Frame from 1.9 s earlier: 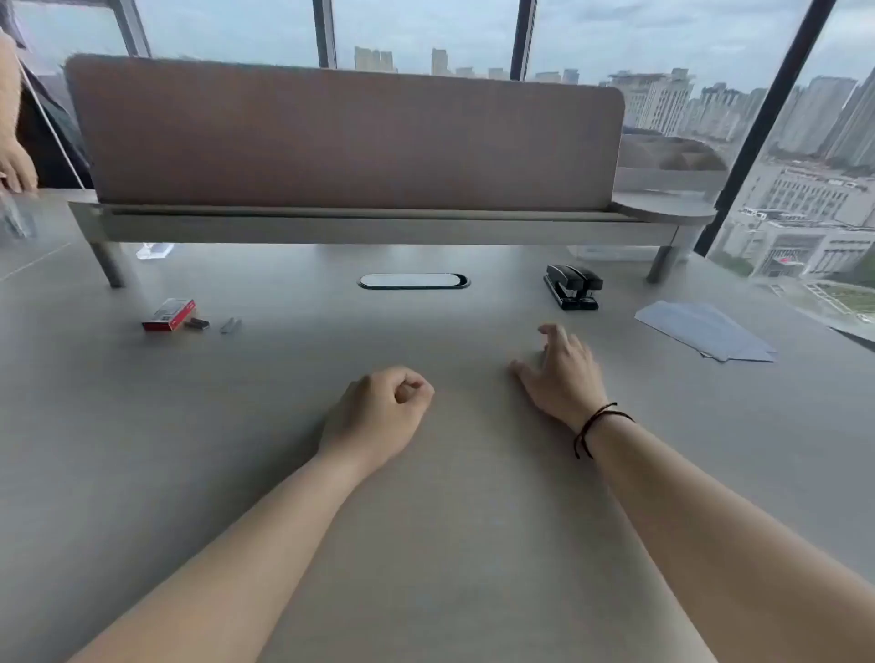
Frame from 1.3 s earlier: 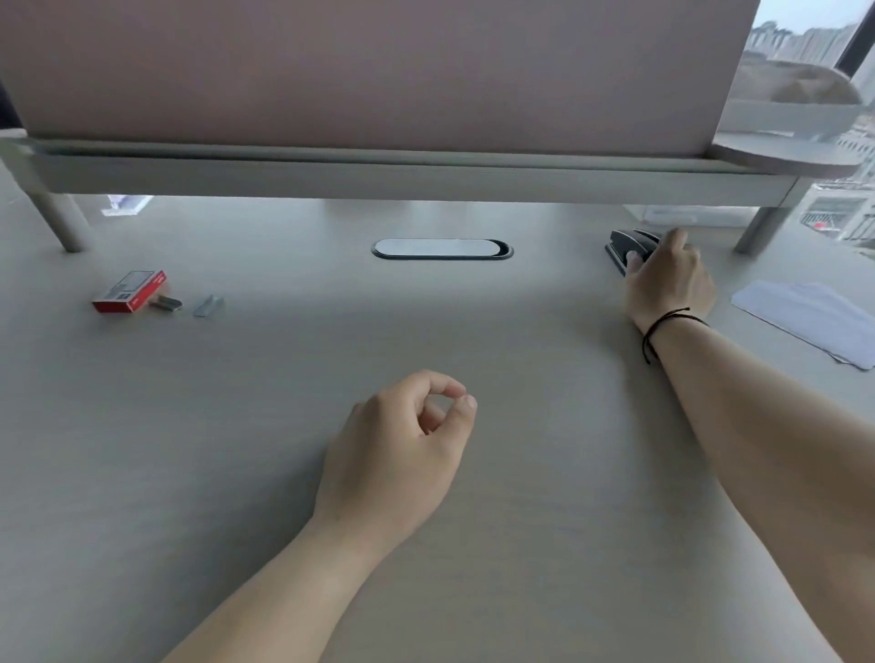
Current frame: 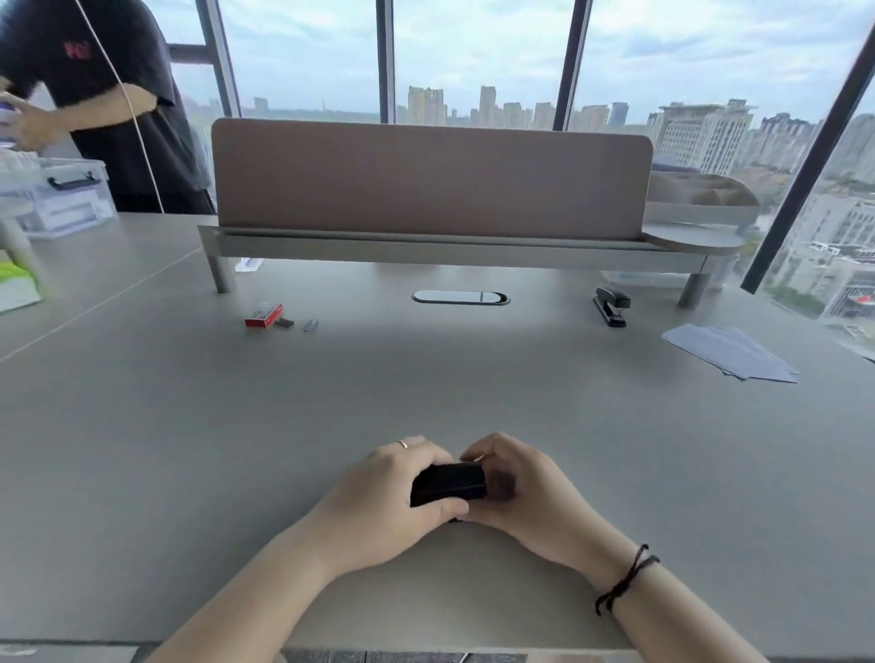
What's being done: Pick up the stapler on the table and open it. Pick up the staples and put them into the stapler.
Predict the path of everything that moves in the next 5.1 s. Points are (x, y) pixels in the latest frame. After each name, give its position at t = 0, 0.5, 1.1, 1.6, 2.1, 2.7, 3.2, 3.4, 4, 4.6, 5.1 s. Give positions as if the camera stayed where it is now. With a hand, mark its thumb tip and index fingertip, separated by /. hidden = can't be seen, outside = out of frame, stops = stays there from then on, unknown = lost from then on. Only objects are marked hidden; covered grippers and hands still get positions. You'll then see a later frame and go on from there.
black stapler: (446, 485) (389, 490) (375, 498) (388, 502) (388, 502) (388, 502) (388, 502) (388, 502) (388, 502) (404, 499) (402, 498)
silver strip of staples: (310, 325) (310, 325) (310, 325) (310, 325) (309, 325) (317, 329) (384, 367) (402, 383) (428, 479) stops
left hand: (464, 498)/(459, 469) (299, 476)/(313, 447) (300, 526)/(300, 494) (299, 363)/(306, 365) (259, 348)/(269, 347) (289, 346)/(281, 339) (388, 385)/(375, 367) (410, 396)/(403, 388) (432, 488)/(430, 479) (421, 488)/(421, 483) (417, 492)/(418, 484)
right hand: (456, 512)/(465, 471) (459, 510)/(461, 478) (458, 517)/(461, 482) (356, 395)/(366, 377) (294, 331)/(318, 316) (303, 329)/(311, 338) (385, 352)/(373, 377) (408, 373)/(392, 394) (434, 488)/(436, 477) (434, 492)/(438, 478) (438, 500)/(438, 481)

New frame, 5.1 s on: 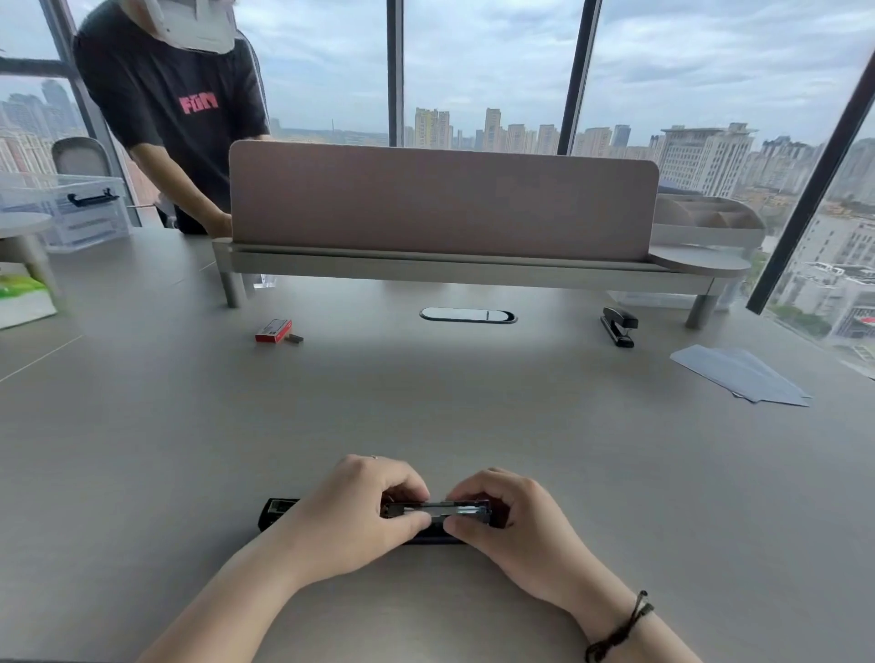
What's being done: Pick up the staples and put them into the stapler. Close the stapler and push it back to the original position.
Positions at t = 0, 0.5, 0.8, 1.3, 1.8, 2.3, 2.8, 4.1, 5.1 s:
black stapler: (410, 519) (411, 519) (414, 519) (409, 519) (384, 515) (412, 506) (450, 503) (436, 510) (504, 449)
left hand: (428, 514)/(429, 506) (435, 522)/(431, 519) (451, 518)/(448, 516) (394, 527)/(398, 501) (313, 542)/(320, 497) (400, 490)/(398, 429) (463, 518)/(466, 482) (406, 513)/(397, 481) (497, 484)/(520, 473)
right hand: (449, 523)/(449, 503) (457, 526)/(463, 510) (456, 526)/(462, 512) (454, 527)/(464, 515) (454, 531)/(462, 520) (452, 533)/(459, 521) (455, 534)/(471, 518) (475, 576)/(468, 526) (520, 491)/(518, 483)

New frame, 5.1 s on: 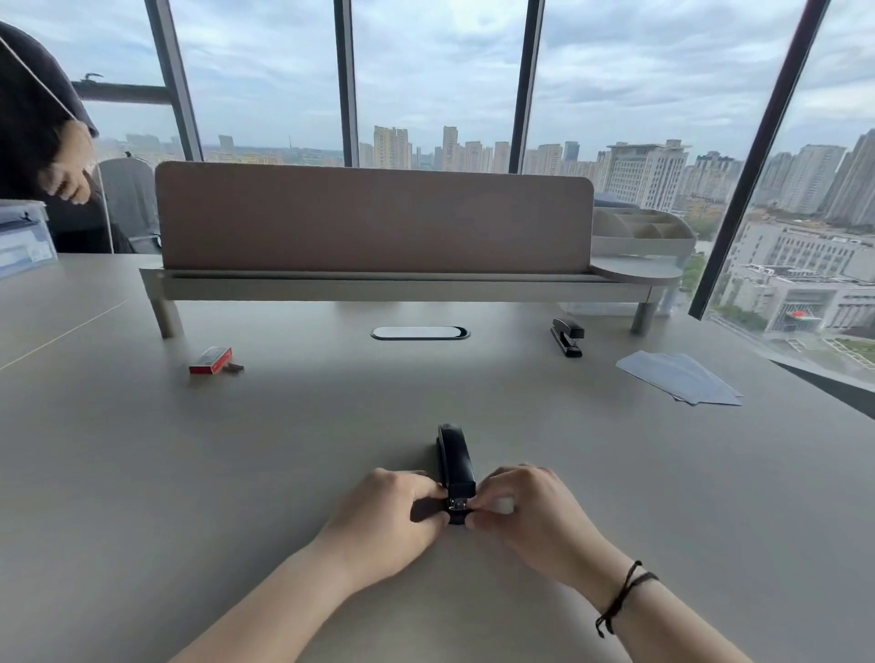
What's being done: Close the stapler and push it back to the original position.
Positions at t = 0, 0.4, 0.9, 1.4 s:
black stapler: (455, 472) (508, 398) (534, 347) (537, 338)
left hand: (442, 512)/(466, 498) (500, 426)/(511, 423) (531, 367)/(532, 370) (533, 356)/(534, 361)
right hand: (467, 517)/(466, 509) (519, 432)/(517, 428) (547, 368)/(543, 367) (550, 357)/(546, 355)

